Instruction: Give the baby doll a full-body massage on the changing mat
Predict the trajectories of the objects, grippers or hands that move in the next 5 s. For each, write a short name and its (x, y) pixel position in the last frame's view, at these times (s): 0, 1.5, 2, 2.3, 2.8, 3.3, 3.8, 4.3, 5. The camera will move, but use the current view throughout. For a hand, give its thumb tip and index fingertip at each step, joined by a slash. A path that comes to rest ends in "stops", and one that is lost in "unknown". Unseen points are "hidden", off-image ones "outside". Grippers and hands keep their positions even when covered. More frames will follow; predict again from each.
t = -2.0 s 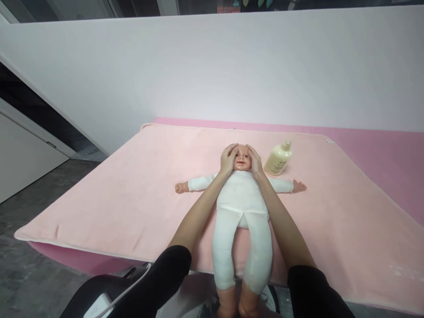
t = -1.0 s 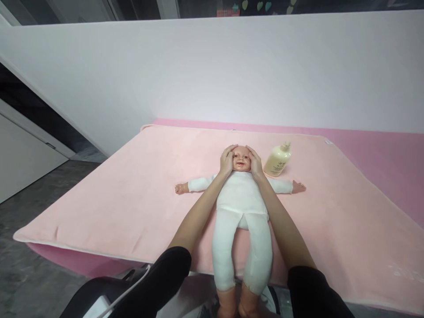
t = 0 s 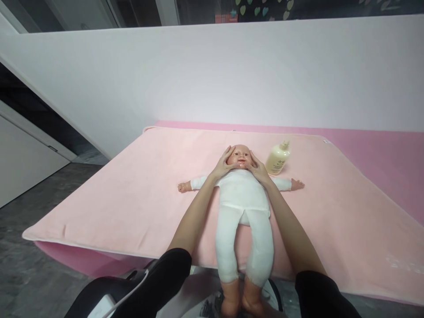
left hand: (241, 165)/(235, 147) (235, 159)/(229, 145) (238, 163)/(234, 148) (230, 155)/(231, 148) (240, 162)/(233, 147) (238, 162)/(233, 148) (233, 159)/(232, 150) (227, 158)/(227, 154) (228, 158)/(228, 156)
right hand: (244, 163)/(250, 150) (250, 159)/(250, 151) (246, 161)/(250, 151) (249, 158)/(250, 151) (245, 162)/(250, 150) (249, 159)/(250, 151) (254, 157)/(250, 152) stops

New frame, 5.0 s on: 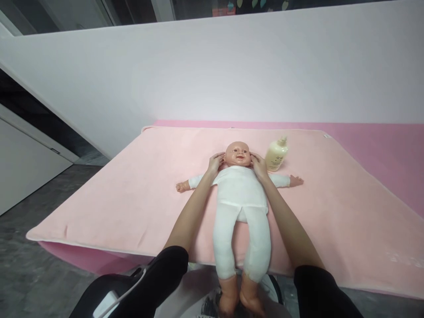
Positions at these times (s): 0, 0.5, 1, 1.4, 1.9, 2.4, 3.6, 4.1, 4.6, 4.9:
left hand: (226, 156)/(226, 154) (253, 136)/(260, 140) (272, 133)/(282, 142) (252, 206)/(261, 204) (232, 186)/(237, 175) (233, 208)/(243, 203) (229, 196)/(239, 198) (238, 199)/(243, 180) (233, 188)/(233, 173) (234, 212)/(240, 211)
right hand: (250, 155)/(247, 153) (305, 132)/(300, 121) (290, 138)/(279, 135) (289, 132)/(286, 118) (242, 193)/(234, 191) (248, 184)/(247, 173) (261, 180)/(253, 175) (244, 194)/(234, 187) (249, 184)/(249, 171) (239, 194)/(230, 189)

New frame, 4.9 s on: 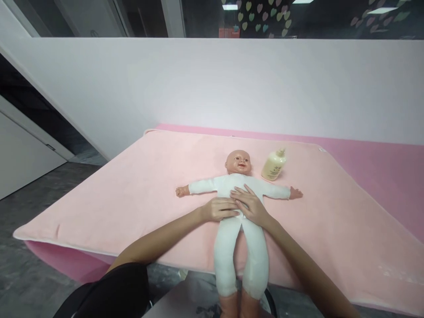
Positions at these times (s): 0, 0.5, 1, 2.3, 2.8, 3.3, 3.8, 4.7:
left hand: (233, 219)/(239, 218) (237, 208)/(243, 190) (218, 184)/(216, 175) unknown
right hand: (239, 201)/(230, 195) (247, 198)/(240, 192) (269, 185)/(271, 183) (267, 187)/(281, 175) (263, 194)/(252, 181) (265, 187)/(268, 179) (279, 184)/(299, 180) (262, 196)/(255, 181)

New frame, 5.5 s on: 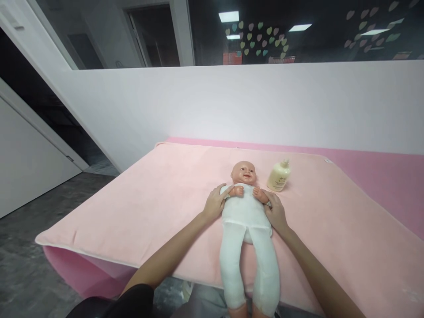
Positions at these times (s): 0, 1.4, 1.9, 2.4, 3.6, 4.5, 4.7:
left hand: (225, 197)/(233, 186) (218, 187)/(208, 173) (213, 185)/(205, 176) unknown
right hand: (268, 206)/(261, 190) (268, 199)/(271, 188) (287, 195)/(306, 188) (281, 196)/(294, 187) (287, 193)/(303, 188) (283, 198)/(299, 191) (289, 198)/(310, 195)

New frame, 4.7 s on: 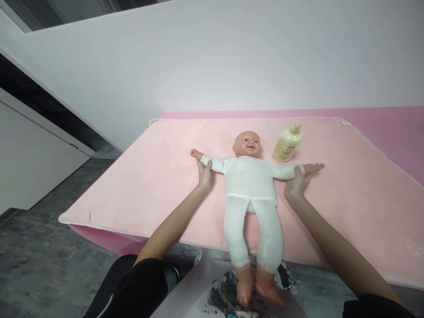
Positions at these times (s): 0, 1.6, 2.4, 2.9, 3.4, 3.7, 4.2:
left hand: (212, 158)/(197, 150) (225, 167)/(220, 153) unknown
right hand: (296, 168)/(321, 163) (279, 170)/(284, 159) (279, 169)/(285, 157) (273, 175)/(268, 163) (294, 167)/(318, 160) (274, 178)/(264, 165) (289, 166)/(303, 157)

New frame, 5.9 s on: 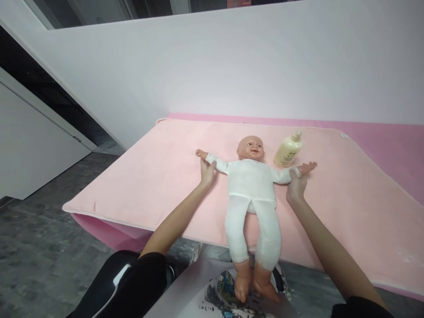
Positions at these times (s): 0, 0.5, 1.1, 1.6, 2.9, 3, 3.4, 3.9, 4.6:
left hand: (213, 161)/(207, 154) (224, 173)/(227, 165) (220, 165)/(218, 173) (228, 159)/(227, 151) (229, 172)/(231, 158) (228, 172)/(230, 164) (228, 169)/(230, 158) (231, 160)/(232, 165) (228, 171)/(229, 166)

